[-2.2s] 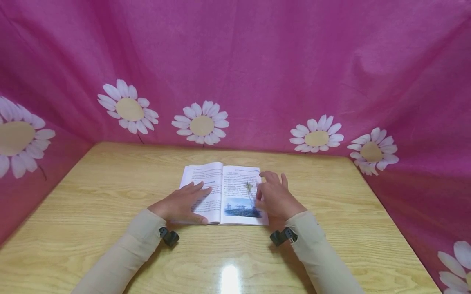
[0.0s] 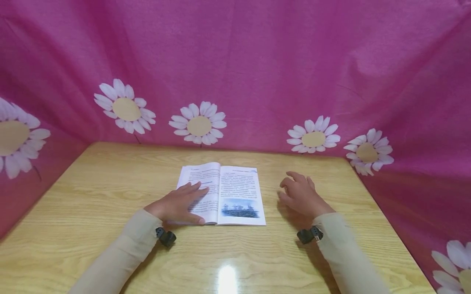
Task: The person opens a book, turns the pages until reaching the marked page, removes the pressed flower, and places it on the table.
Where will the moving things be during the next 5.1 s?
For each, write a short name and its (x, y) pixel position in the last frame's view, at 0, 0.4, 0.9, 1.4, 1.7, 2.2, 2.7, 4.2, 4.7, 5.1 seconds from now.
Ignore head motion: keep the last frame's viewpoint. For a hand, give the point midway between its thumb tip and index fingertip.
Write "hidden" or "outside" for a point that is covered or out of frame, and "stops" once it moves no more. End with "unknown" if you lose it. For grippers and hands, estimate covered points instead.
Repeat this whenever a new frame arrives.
red-covered paperback book: (219, 194) (219, 194) (219, 194) (219, 194) (219, 193) (220, 192) (224, 191) (239, 194) stops
right hand: (281, 189) (256, 189) (249, 196) (250, 196) (250, 197) (250, 196) (251, 196) (273, 184) (273, 182) (270, 177)

